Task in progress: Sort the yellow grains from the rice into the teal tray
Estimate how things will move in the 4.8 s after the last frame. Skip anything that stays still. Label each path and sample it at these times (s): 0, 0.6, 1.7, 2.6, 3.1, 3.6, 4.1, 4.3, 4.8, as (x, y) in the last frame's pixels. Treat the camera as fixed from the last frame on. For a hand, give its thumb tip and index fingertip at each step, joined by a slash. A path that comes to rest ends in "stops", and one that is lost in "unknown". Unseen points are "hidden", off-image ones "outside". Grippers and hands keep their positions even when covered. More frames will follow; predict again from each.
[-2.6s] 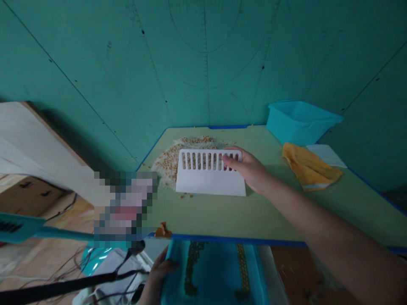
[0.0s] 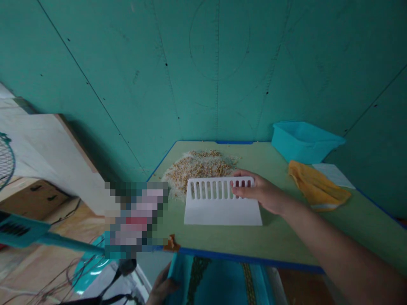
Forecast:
white slotted plastic scraper: (223, 202) (232, 172) (226, 185) (223, 210) (225, 215) (225, 222) (223, 222) (220, 222) (218, 222)
right hand: (232, 192)/(233, 186) (242, 168)/(244, 163) (239, 176)/(239, 169) (234, 194)/(231, 185) (236, 199)/(233, 193) (238, 206)/(234, 201) (236, 208)/(232, 201) (235, 212)/(229, 201) (239, 229)/(226, 217)

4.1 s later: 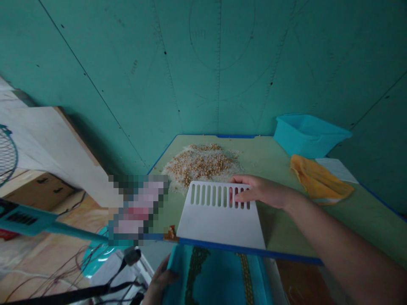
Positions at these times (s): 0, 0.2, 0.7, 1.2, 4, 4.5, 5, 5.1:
white slotted plastic scraper: (221, 214) (219, 214) (217, 215) (215, 190) (223, 174) (221, 178) stops
right hand: (235, 201)/(231, 194) (234, 204)/(228, 194) (237, 221)/(225, 210) (229, 192)/(222, 188) (235, 172)/(233, 169) (234, 175)/(230, 170) stops

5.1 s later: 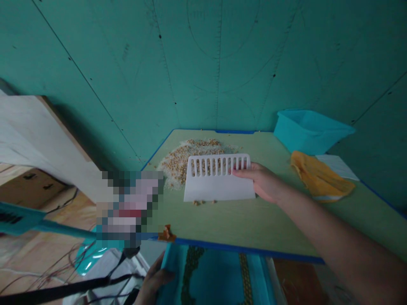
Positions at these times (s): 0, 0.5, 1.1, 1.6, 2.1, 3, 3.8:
white slotted plastic scraper: (219, 178) (219, 181) (222, 183) (226, 190) (224, 196) (222, 210) (221, 211)
teal tray with yellow grains: (216, 279) (223, 276) (218, 276) (214, 274) (210, 279) hidden (220, 290)
left hand: (171, 272)/(171, 258) (174, 270)/(177, 251) (174, 268)/(172, 256) (169, 269)/(166, 258) (163, 267)/(162, 258) unknown
right hand: (232, 174)/(228, 169) (232, 177)/(227, 170) (236, 176)/(232, 171) (239, 178)/(233, 167) (236, 184)/(231, 176) (237, 198)/(230, 191) (237, 199)/(230, 192)

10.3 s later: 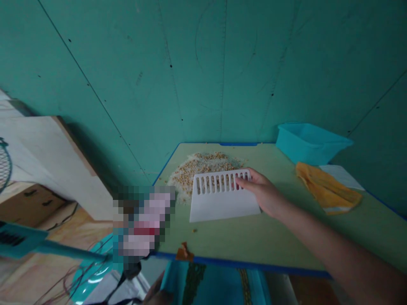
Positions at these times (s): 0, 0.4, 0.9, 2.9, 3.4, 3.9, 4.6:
white slotted plastic scraper: (225, 196) (226, 206) (229, 214) (235, 174) (233, 179) (228, 183) (226, 187)
teal tray with yellow grains: hidden (222, 291) (237, 285) hidden hidden (234, 293) (231, 295)
right hand: (236, 179)/(234, 175) (237, 185)/(234, 180) (239, 189)/(237, 186) (250, 178)/(245, 175) (247, 178)/(247, 172) (242, 181)/(242, 175) (240, 184)/(240, 178)

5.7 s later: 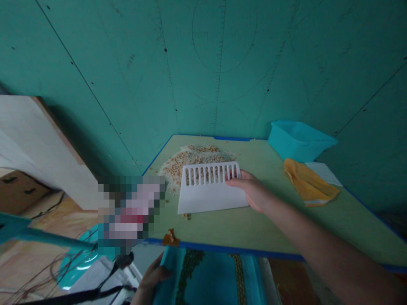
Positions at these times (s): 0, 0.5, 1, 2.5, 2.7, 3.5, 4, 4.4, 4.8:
white slotted plastic scraper: (212, 188) (212, 193) (212, 199) (219, 216) (225, 218) (201, 193) (192, 208) (189, 214) (192, 206)
teal tray with yellow grains: (211, 280) (208, 280) (205, 282) (201, 285) (198, 285) (174, 283) (167, 287) stops
left hand: (168, 272)/(172, 255) (165, 274)/(170, 258) (162, 275)/(166, 260) (159, 275)/(161, 259) (158, 277)/(154, 268) (127, 280)/(130, 262) (124, 278)/(121, 269) (125, 278)/(121, 270) (125, 279)/(128, 264)
right hand: (226, 182)/(225, 177) (226, 186)/(224, 180) (226, 192)/(224, 185) (233, 206)/(228, 205) (235, 200)/(234, 203) (213, 183)/(211, 183) (210, 196)/(206, 198) (205, 204)/(201, 204) (211, 198)/(207, 199)

